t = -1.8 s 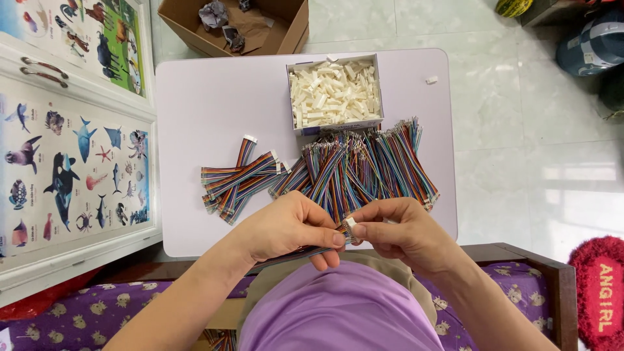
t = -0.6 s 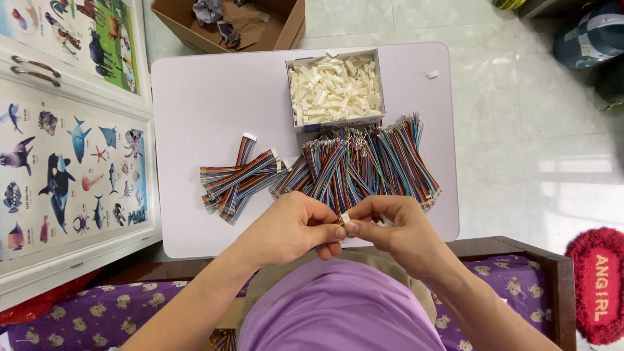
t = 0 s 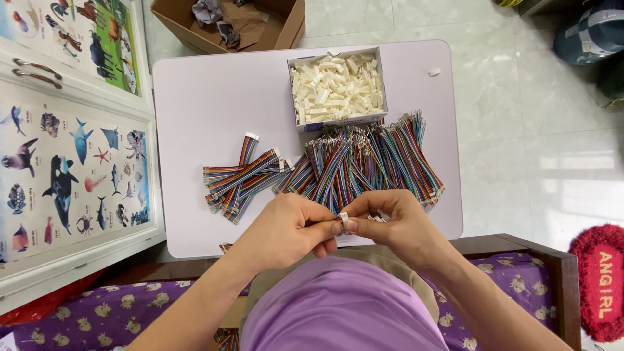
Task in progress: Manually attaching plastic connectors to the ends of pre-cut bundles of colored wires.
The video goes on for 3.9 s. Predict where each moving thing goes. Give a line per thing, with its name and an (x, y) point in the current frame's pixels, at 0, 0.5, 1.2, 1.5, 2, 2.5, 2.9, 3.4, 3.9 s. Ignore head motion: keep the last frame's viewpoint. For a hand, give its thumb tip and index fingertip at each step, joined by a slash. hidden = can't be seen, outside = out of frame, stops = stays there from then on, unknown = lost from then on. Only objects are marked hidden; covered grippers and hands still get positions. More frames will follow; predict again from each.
rainbow ribbon wire bundle: (304, 228) (303, 227) (258, 180) (250, 187) stops
white plastic connector: (344, 219) (341, 217) (288, 166) stops
rainbow ribbon wire bundle: hidden hidden hidden hidden (342, 186) (332, 202) (329, 241) (323, 246) (325, 241)
handful of white connectors: (376, 218) (375, 217) (395, 204) (386, 217) hidden hidden hidden (390, 221) hidden
left hand: (336, 225)/(330, 244) (332, 226)/(334, 235) (266, 168)/(266, 169) (303, 228)/(300, 208) (345, 239)/(352, 227) (335, 194)/(348, 198) (351, 200)/(361, 204) (353, 215)/(363, 216) (345, 203)/(357, 214)
right hand: (346, 225)/(346, 223) (344, 223)/(341, 220) (385, 173)/(376, 183) (373, 189)/(362, 199) (347, 239)/(350, 254) (347, 258)/(344, 271) (382, 197)/(373, 224) (376, 182)/(379, 214) (361, 184)/(345, 193)

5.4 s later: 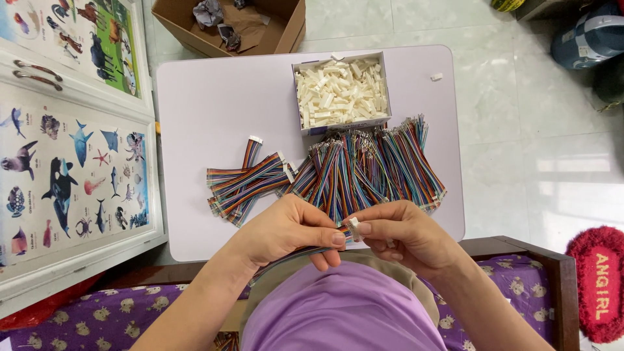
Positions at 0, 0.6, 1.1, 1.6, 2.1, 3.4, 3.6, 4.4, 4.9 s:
rainbow ribbon wire bundle: (297, 253) (296, 251) (295, 250) (294, 253) (296, 250) (306, 241) (307, 241) (298, 237) (223, 186)
white plastic connector: (354, 227) (354, 228) (352, 222) (354, 221) (354, 222) (358, 219) (356, 226) (345, 211) (259, 158)
handful of white connectors: hidden hidden hidden hidden hidden (394, 219) (386, 223) (374, 218) (385, 218)
left hand: (339, 235)/(340, 245) (338, 237)/(336, 247) (340, 235)/(339, 244) (341, 234)/(338, 245) (341, 233)/(339, 245) (343, 232)/(343, 245) (342, 237)/(338, 252) (337, 217)/(330, 224) (276, 174)/(262, 163)
right hand: (363, 226)/(352, 223) (363, 227)/(350, 226) (363, 223)/(348, 219) (362, 223)/(349, 218) (365, 224)/(351, 217) (360, 224)/(356, 221) (354, 232)/(353, 231) (350, 217)/(345, 211) (371, 190)/(360, 193)

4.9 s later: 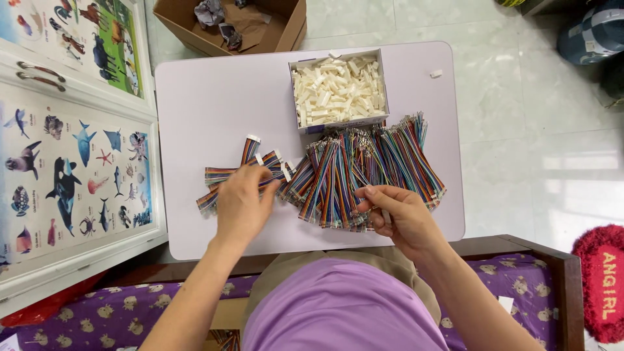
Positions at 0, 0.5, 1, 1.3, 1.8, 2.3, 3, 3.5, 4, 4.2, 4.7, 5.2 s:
rainbow ribbon wire bundle: hidden (330, 186) (347, 210) (363, 183) (332, 206) (334, 249) (327, 250) (317, 239) (321, 258) (317, 248) (301, 259) (301, 259)
white plastic connector: hidden hidden hidden hidden hidden hidden hidden (381, 200) (358, 219) (355, 221) (362, 229) (361, 230)
handful of white connectors: (386, 217) hidden hidden hidden hidden hidden hidden (384, 218) (390, 236) hidden hidden hidden
left hand: (277, 175)/(263, 164) (320, 222)/(312, 233) (356, 243)/(373, 228) (369, 226)/(379, 221) (321, 162)/(339, 168) (366, 219)/(373, 224) (360, 216)/(367, 222) (344, 204)/(353, 212) (356, 240)/(363, 245) (351, 233)/(357, 235) (348, 239)/(350, 250) (349, 240)/(348, 252)
right hand: (371, 189)/(360, 193) (347, 214)/(339, 204) (383, 248)/(378, 259) (369, 238)/(378, 258) (357, 256)/(357, 266) (379, 187)/(366, 207) (375, 197)/(349, 207) (385, 196)/(366, 179) (375, 210)/(357, 211) (369, 228)/(358, 226) (374, 229)/(362, 224) (374, 230)/(362, 222)

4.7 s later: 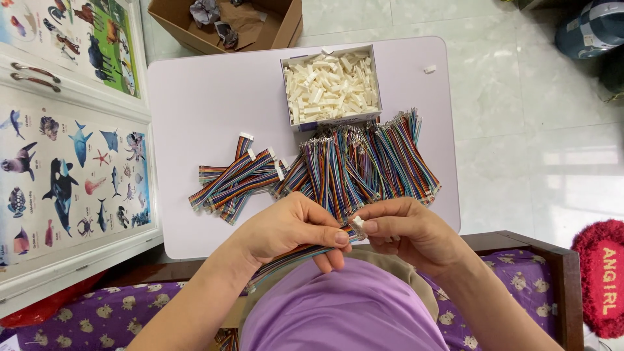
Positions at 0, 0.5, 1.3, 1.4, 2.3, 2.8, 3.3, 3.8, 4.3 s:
rainbow ribbon wire bundle: (295, 255) (296, 256) (296, 253) (295, 252) (296, 238) (295, 229) (291, 229) (242, 198) (243, 188)
white plastic connector: (358, 225) (357, 226) (355, 223) (354, 222) (343, 224) (345, 222) (343, 213) (287, 174) (278, 174)
handful of white connectors: hidden hidden hidden hidden (380, 227) (379, 223) (377, 217) (394, 209) hidden
left hand: (343, 235)/(345, 246) (344, 236)/(343, 248) (342, 237)/(340, 247) (342, 235)/(340, 247) (333, 233)/(330, 249) (337, 233)/(330, 244) (335, 225)/(327, 229) (284, 185)/(283, 190) (327, 225)/(324, 204)
right hand: (370, 225)/(358, 220) (369, 226)/(358, 217) (365, 225)/(355, 220) (363, 225)/(355, 219) (345, 231)/(345, 228) (346, 229)/(345, 225) (347, 219)/(345, 215) (379, 183)/(370, 187) (351, 209)/(339, 216)

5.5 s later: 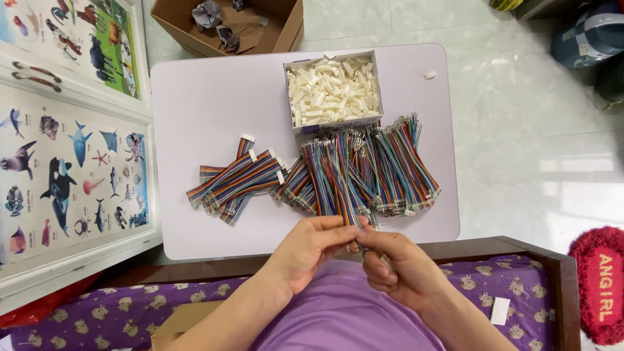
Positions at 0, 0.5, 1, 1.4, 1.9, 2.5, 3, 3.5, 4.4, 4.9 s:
rainbow ribbon wire bundle: (346, 203) (326, 203) (320, 198) (328, 236) (326, 251) (324, 247) (320, 242) (310, 258) (307, 257) (299, 257)
white plastic connector: hidden hidden hidden hidden hidden hidden hidden (355, 215) (356, 231) (357, 225)
left hand: (351, 223)/(365, 222) (327, 184)/(341, 185) (312, 156)/(329, 160) (349, 198)/(358, 198) (356, 218)/(364, 223) (355, 214)/(362, 217) (347, 208)/(357, 217) (344, 234)/(350, 240) (343, 240)/(347, 246) (344, 241)/(346, 250)
right hand: (366, 233)/(368, 249) (347, 251)/(349, 270) (349, 248)/(348, 266) (380, 205)/(356, 206) (374, 196)/(351, 206) (382, 191)/(370, 225) (366, 190)/(347, 198) (360, 215)/(349, 206) (357, 236)/(341, 226) (368, 230)/(356, 226)

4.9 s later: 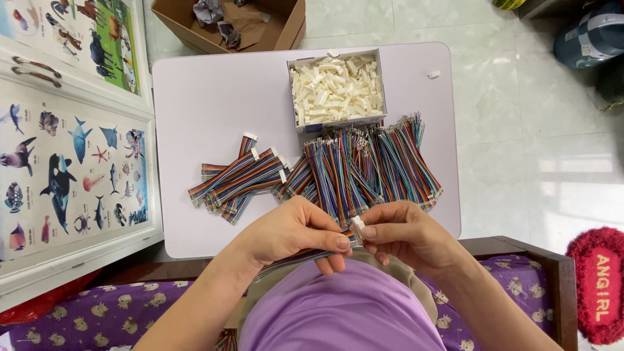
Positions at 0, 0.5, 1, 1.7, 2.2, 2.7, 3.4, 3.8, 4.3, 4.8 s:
rainbow ribbon wire bundle: (300, 257) (298, 253) (300, 253) (308, 248) (302, 225) (297, 227) (223, 156) stops
white plastic connector: (358, 225) (359, 228) (356, 223) (349, 219) (350, 215) (340, 203) (251, 125) stops
rainbow ribbon wire bundle: hidden hidden hidden hidden hidden hidden (319, 181) (330, 190) (334, 182) (331, 238)
handful of white connectors: hidden hidden hidden hidden hidden hidden (385, 211) (374, 240) hidden hidden
left hand: (345, 241)/(346, 250) (344, 237)/(345, 249) (347, 240)/(343, 248) (346, 229)/(348, 237) (342, 225)/(336, 241) (333, 213)/(326, 226) (318, 225)/(322, 202) (342, 244)/(337, 226) (353, 222)/(364, 223) (351, 206)/(364, 207)
right hand: (369, 230)/(357, 225) (370, 228)/(355, 223) (366, 225)/(356, 221) (354, 224)/(349, 220) (351, 220)/(349, 219) (346, 208)/(339, 206) (381, 191)/(369, 184) (357, 219)/(359, 234) (358, 235)/(363, 254) (386, 182)/(358, 199)

